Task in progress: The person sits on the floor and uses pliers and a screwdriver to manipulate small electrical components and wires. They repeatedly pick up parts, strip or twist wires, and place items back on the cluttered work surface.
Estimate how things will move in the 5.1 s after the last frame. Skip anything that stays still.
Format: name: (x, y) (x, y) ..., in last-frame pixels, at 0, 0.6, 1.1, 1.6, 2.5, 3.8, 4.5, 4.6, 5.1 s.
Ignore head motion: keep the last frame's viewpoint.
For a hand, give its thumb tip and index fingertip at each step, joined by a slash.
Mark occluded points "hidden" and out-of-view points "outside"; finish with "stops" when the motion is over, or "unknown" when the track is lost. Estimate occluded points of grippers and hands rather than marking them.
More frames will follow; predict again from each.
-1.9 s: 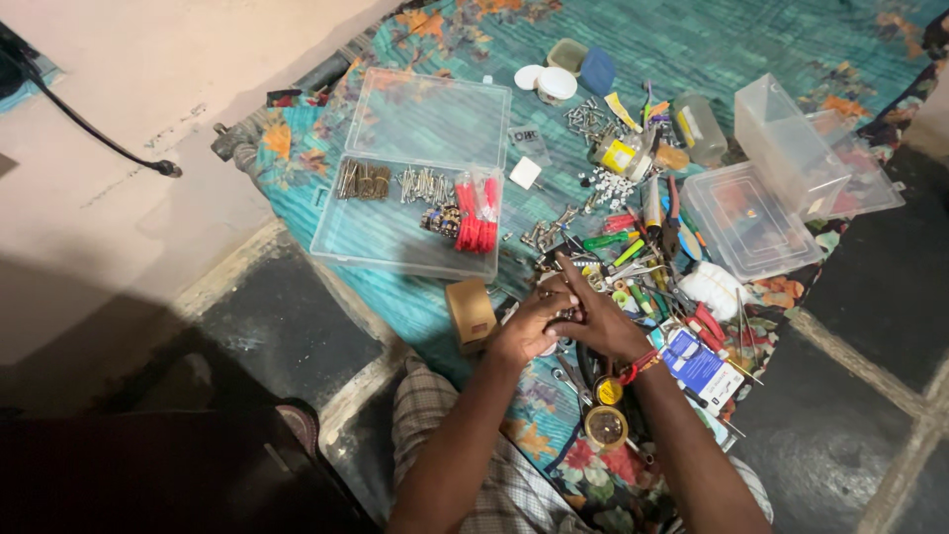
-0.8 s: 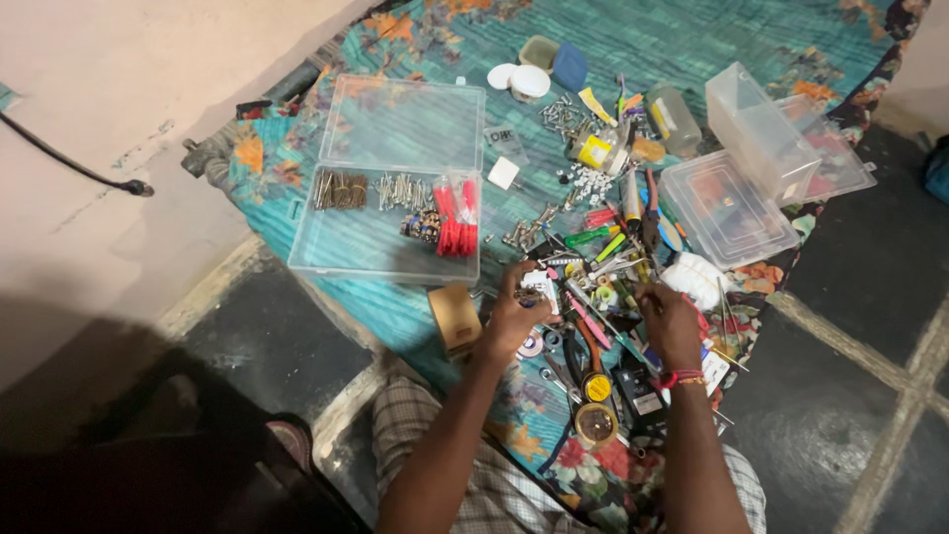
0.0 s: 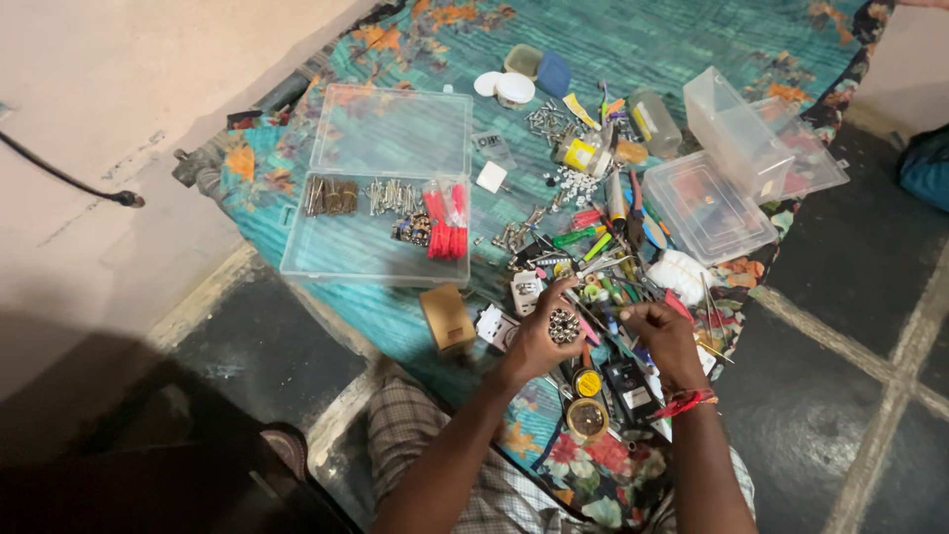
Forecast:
bundle of metal screws: (564, 326) (564, 318) (574, 330) (574, 330) (582, 347) (567, 327) (589, 347) (588, 344) (578, 328)
left hand: (582, 339)/(569, 279) (584, 330)/(566, 280) (596, 347)/(592, 292) (589, 348)/(584, 282) (591, 363)/(593, 288) (593, 340)/(566, 278) (609, 366)/(598, 293) (608, 367)/(594, 290) (597, 341)/(575, 278)
right hand: (626, 313)/(623, 312) (616, 318)/(608, 316) (660, 297)/(648, 299) (604, 339)/(603, 316) (569, 377)/(580, 321) (605, 346)/(602, 330) (605, 342)/(606, 314) (609, 345)/(605, 320) (600, 343)/(596, 316)

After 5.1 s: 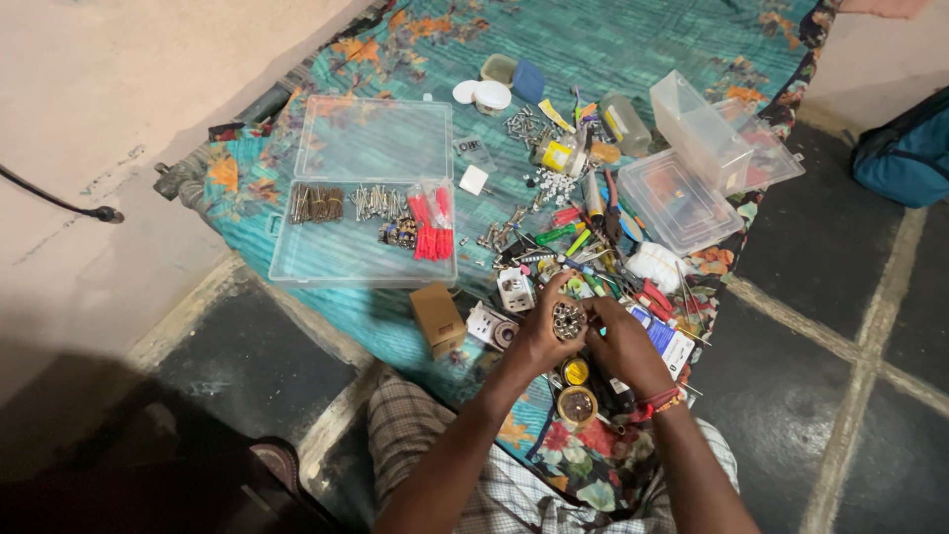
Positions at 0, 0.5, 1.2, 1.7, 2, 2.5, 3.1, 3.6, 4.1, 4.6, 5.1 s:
left hand: (586, 331)/(564, 271) (584, 326)/(560, 272) (581, 334)/(580, 293) (573, 323)/(577, 303) (567, 318)/(570, 299) (573, 320)/(570, 304) (572, 322)/(571, 307) (575, 321)/(575, 304) (572, 317)/(572, 301) stops
right hand: (589, 333)/(584, 307) (589, 328)/(581, 302) (597, 339)/(591, 332) (592, 345)/(592, 347) (562, 346)/(583, 335) (563, 341)/(580, 332) (578, 340)/(577, 346) (581, 338)/(580, 332) (581, 332)/(580, 321) (567, 336)/(574, 316) (561, 339)/(573, 293)

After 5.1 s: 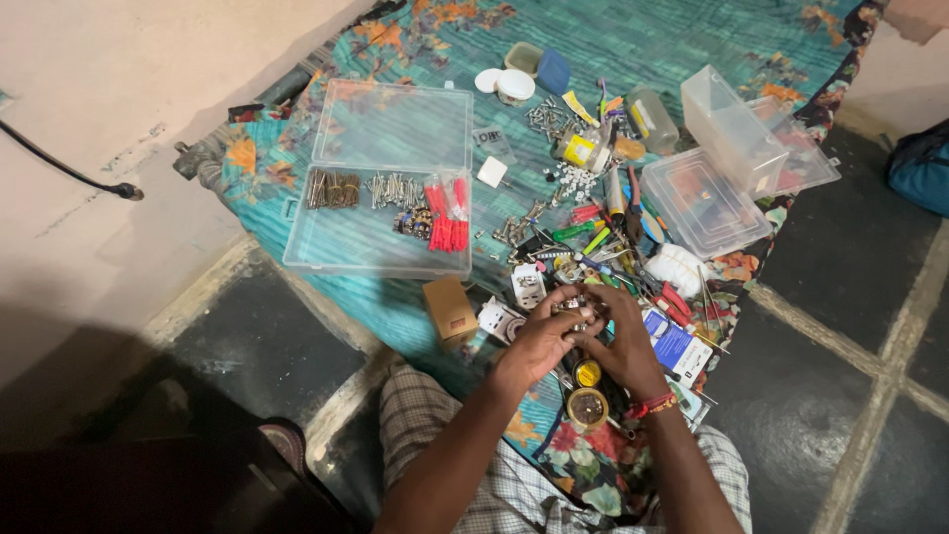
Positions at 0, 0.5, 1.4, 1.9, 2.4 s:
left hand: (583, 312)/(583, 292) (582, 318)/(582, 287) (577, 312)/(585, 282) (590, 325)/(580, 281) (590, 324)/(568, 266)
right hand: (574, 338)/(589, 291) (567, 337)/(562, 300) (567, 339)/(570, 287) (599, 326)/(597, 310) (607, 313)/(592, 311)

